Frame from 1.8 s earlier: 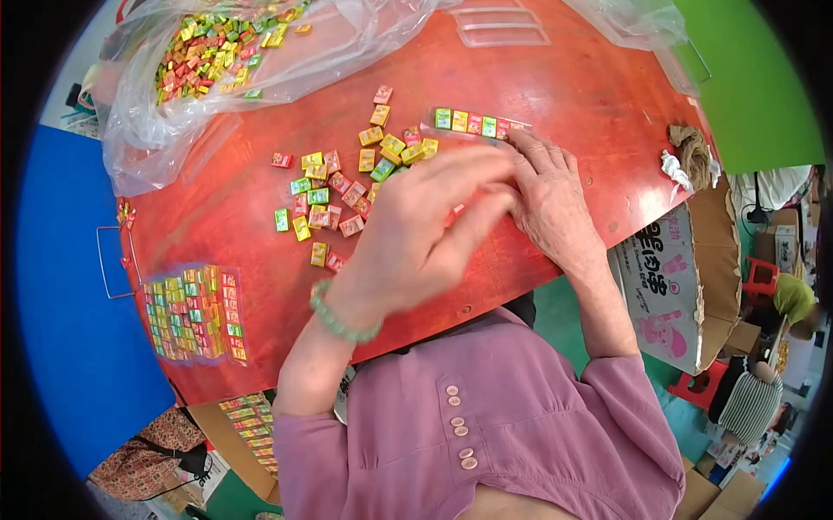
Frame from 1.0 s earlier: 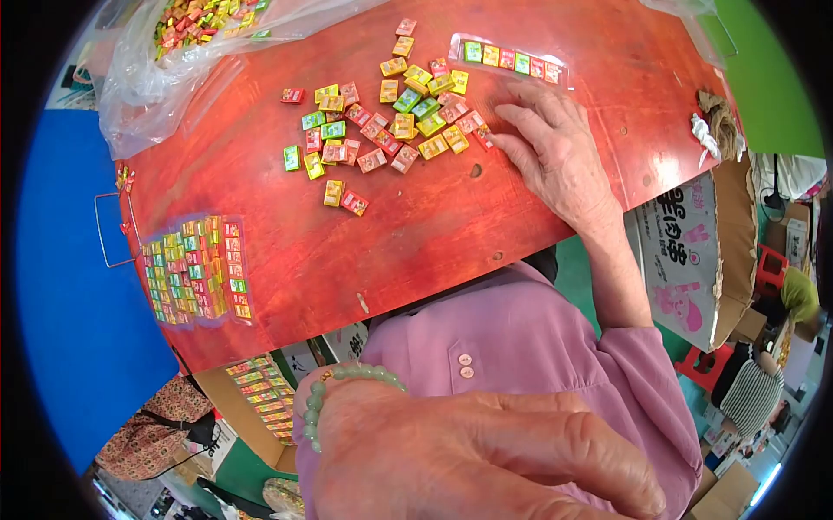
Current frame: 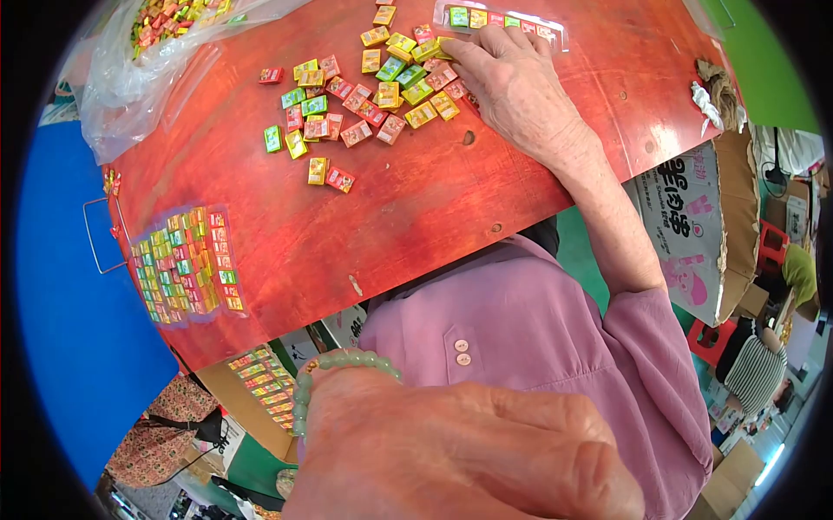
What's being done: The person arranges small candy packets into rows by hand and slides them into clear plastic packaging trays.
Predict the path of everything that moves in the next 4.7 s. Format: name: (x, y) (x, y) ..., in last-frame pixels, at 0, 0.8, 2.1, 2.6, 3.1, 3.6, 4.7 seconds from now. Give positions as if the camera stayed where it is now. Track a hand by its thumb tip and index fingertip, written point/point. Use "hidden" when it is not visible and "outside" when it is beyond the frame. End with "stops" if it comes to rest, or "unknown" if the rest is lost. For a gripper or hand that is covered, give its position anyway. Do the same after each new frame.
right hand: (464, 71)/(447, 45) (474, 48)/(460, 22) (673, 508)/(689, 468) outside/(668, 483) (652, 505)/(647, 487) outside (650, 512)/(698, 486)

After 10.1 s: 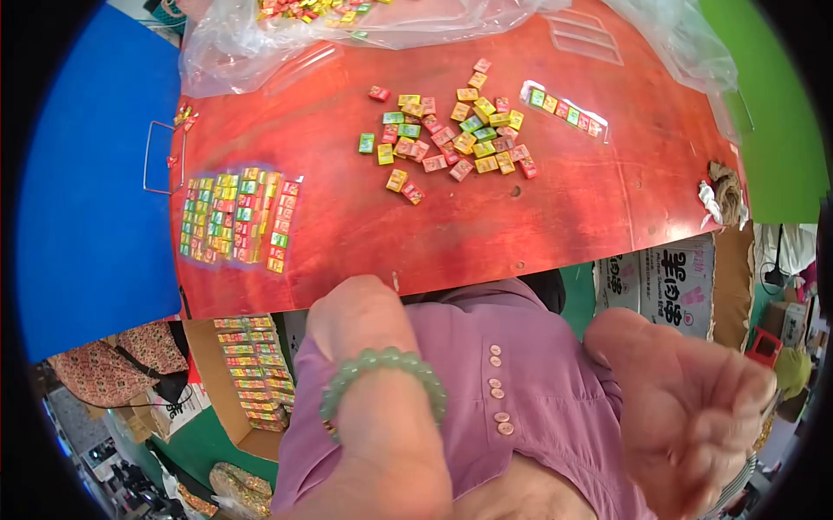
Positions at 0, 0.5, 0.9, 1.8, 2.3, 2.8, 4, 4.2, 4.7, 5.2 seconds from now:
row of yellow, pink and red candy packets: hidden hidden hidden (498, 168) (503, 187) (507, 194) (515, 195) (512, 197) (508, 194) (512, 170)
right hand: (652, 489)/outside (565, 173)/(571, 167) (540, 159)/(544, 150) (519, 184)/(505, 146) (523, 199)/(521, 173) (536, 205)/(541, 178) (533, 209)/(520, 183) (523, 212)/(512, 184) (514, 205)/(513, 180) (516, 183)/(517, 162)

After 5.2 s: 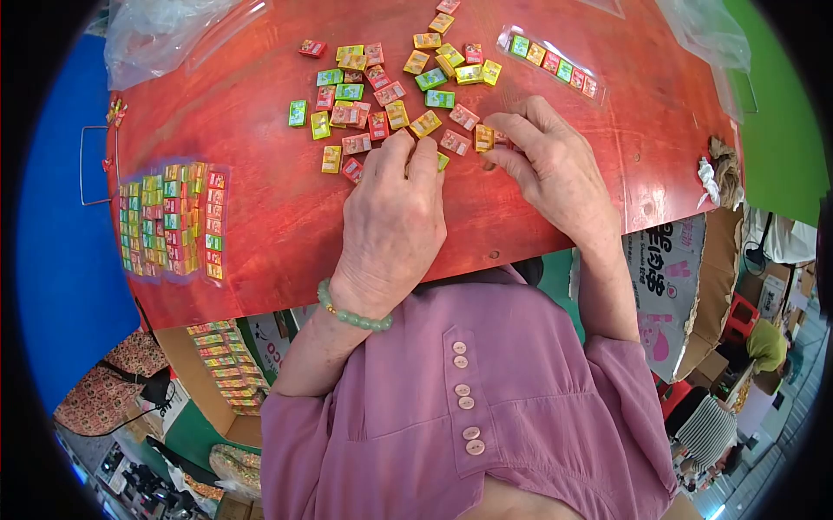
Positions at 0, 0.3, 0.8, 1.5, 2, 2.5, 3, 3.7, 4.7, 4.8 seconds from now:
row of yellow, pink and red candy packets: (485, 138) (469, 136) (477, 163) (473, 177) (474, 180) (475, 180) (481, 180) (486, 182) (604, 17) (604, 4)
pink candy packet: (465, 117) (465, 117) (465, 117) (465, 117) (465, 117) (450, 107) (543, 162) hidden hidden hidden
left hand: (431, 179)/(429, 140) (439, 171)/(432, 125) (447, 176)/(448, 147) (446, 200)/(448, 150) (447, 198)/(453, 161) (450, 194)/(453, 165) (465, 205)/(462, 156) (474, 196)/(476, 163) (594, 21)/(594, 4) (594, 8)/outside
right hand: (491, 154)/(492, 127) (482, 148)/(475, 124) (493, 175)/(481, 144) (492, 192)/(482, 162) (490, 196)/(480, 164) (462, 124)/(453, 98) (545, 181)/(533, 145) (509, 196)/(513, 164) (618, 33)/(621, 17) (618, 18)/(619, 4)

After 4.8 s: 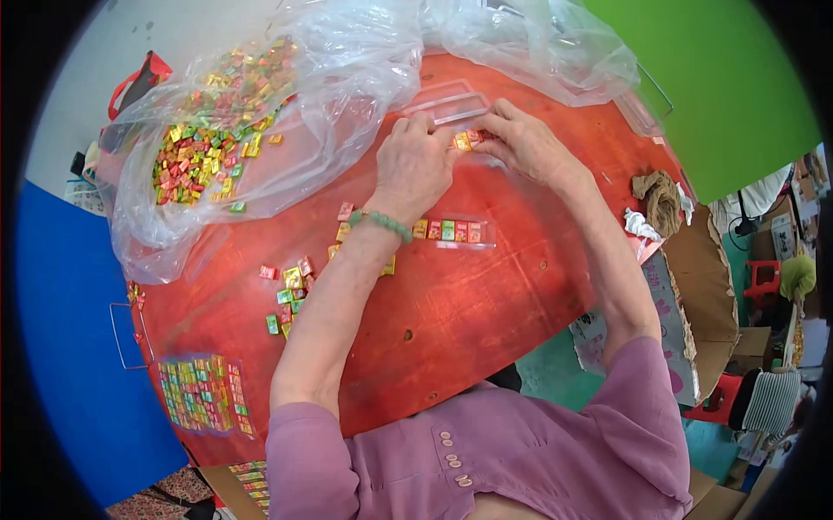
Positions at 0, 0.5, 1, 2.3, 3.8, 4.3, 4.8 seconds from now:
clear plastic packaging tray: (456, 123) (456, 123) (457, 130) (454, 132) (466, 168) stops
row of yellow, pink and red candy packets: (462, 140) (458, 127) (461, 128) (458, 129) (468, 167) stops
left hand: (455, 151)/(449, 134) (453, 135)/(445, 127) (455, 144)/(443, 122) (464, 172)/(448, 130) (463, 217)/(460, 170) stops
right hand: (478, 147)/(476, 130) (474, 130)/(464, 114) (478, 138)/(477, 111) (467, 164)/(471, 114) (496, 167)/(495, 153) (492, 173)/(491, 155) (478, 189)/(472, 160)

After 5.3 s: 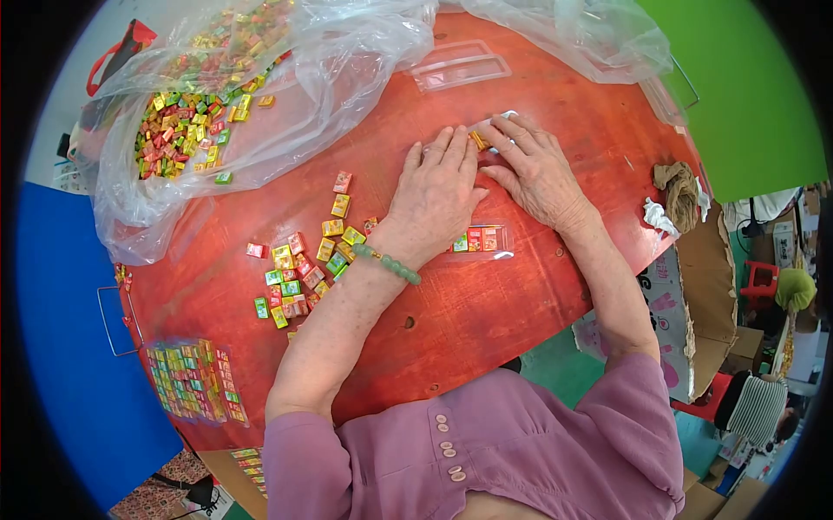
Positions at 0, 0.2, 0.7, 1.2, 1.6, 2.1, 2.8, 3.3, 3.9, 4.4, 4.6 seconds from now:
clear tray filled with green, yellow and red candy packets: (465, 242) (465, 242) (465, 242) (465, 242) (465, 242) (465, 242) (465, 242) (465, 242) (494, 270) (511, 335) (507, 338)
clear plastic packaging tray: (478, 139) (476, 138) (478, 138) (477, 138) (476, 140) (478, 140) (492, 158) (472, 225) (484, 261) (504, 330) (501, 334)
empty clear plastic trays: (459, 68) (459, 68) (459, 68) (459, 68) (459, 68) (459, 68) (459, 68) (459, 68) (459, 68) (445, 81) (455, 125)
row of yellow, pink and red candy packets: (479, 139) (480, 136) (483, 135) (501, 130) (491, 135) (492, 136) (498, 157) (482, 223) (493, 259) (512, 330) (507, 334)
left hand: (477, 192)/(472, 141) (476, 192)/(470, 141) (478, 191)/(471, 141) (479, 189)/(469, 138) (479, 190)/(467, 142) (479, 189)/(469, 142) (460, 172)/(481, 142) (445, 245)/(463, 206) (461, 286)/(474, 248) (475, 353)/(496, 318) (470, 356)/(491, 320)
right hand: (487, 169)/(482, 128) (484, 172)/(477, 130) (483, 177)/(478, 131) (480, 183)/(476, 131) (481, 181)/(478, 131) (482, 178)/(479, 132) (513, 169)/(518, 133) (525, 163)/(531, 133) (499, 120)/(501, 93) (445, 101)/(455, 77) (453, 153)/(462, 118)

